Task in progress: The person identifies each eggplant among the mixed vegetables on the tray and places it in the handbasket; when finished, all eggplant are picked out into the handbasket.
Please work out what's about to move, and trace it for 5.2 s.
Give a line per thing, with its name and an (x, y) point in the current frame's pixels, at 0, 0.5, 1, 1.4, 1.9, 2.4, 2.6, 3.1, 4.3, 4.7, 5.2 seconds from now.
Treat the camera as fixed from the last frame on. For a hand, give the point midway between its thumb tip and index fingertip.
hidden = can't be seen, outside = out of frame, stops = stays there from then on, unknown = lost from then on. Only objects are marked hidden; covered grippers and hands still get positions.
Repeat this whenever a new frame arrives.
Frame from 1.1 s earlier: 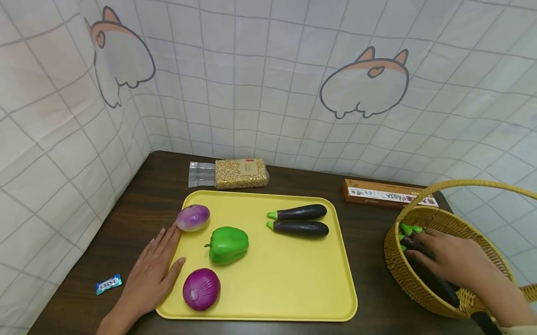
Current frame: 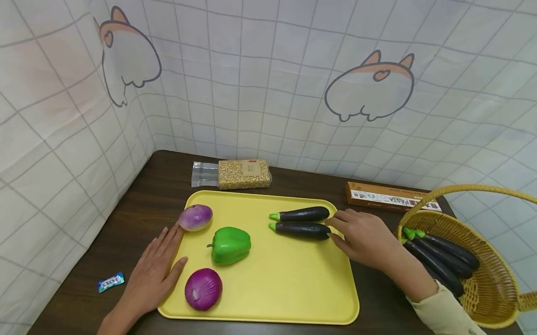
dark purple eggplant with green stem: (301, 230) (301, 230) (298, 239) (305, 245) (322, 236) (348, 229) (368, 226) (421, 243) (443, 242) (450, 246) (450, 246)
right hand: (326, 229) (296, 230) (291, 236) (295, 240) (312, 229) (335, 221) (350, 219) (399, 234) (417, 228) (417, 229) (374, 224)

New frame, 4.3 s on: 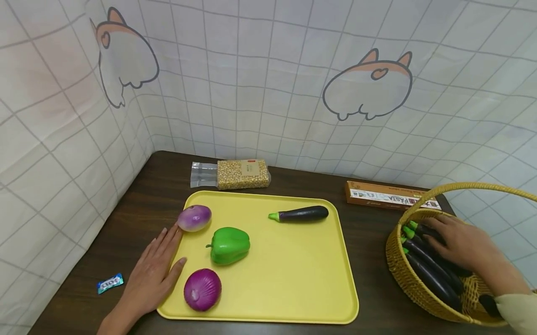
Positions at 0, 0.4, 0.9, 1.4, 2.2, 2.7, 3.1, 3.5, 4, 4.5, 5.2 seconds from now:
dark purple eggplant with green stem: (300, 215) (300, 215) (300, 215) (300, 215) (299, 216) (305, 232) (312, 233) (329, 234) (375, 236) (432, 243) (432, 245)
right hand: (416, 227) (416, 228) (373, 223) (325, 219) (294, 220) (295, 229) (304, 231) (317, 230) (360, 232) (414, 239) (411, 234)

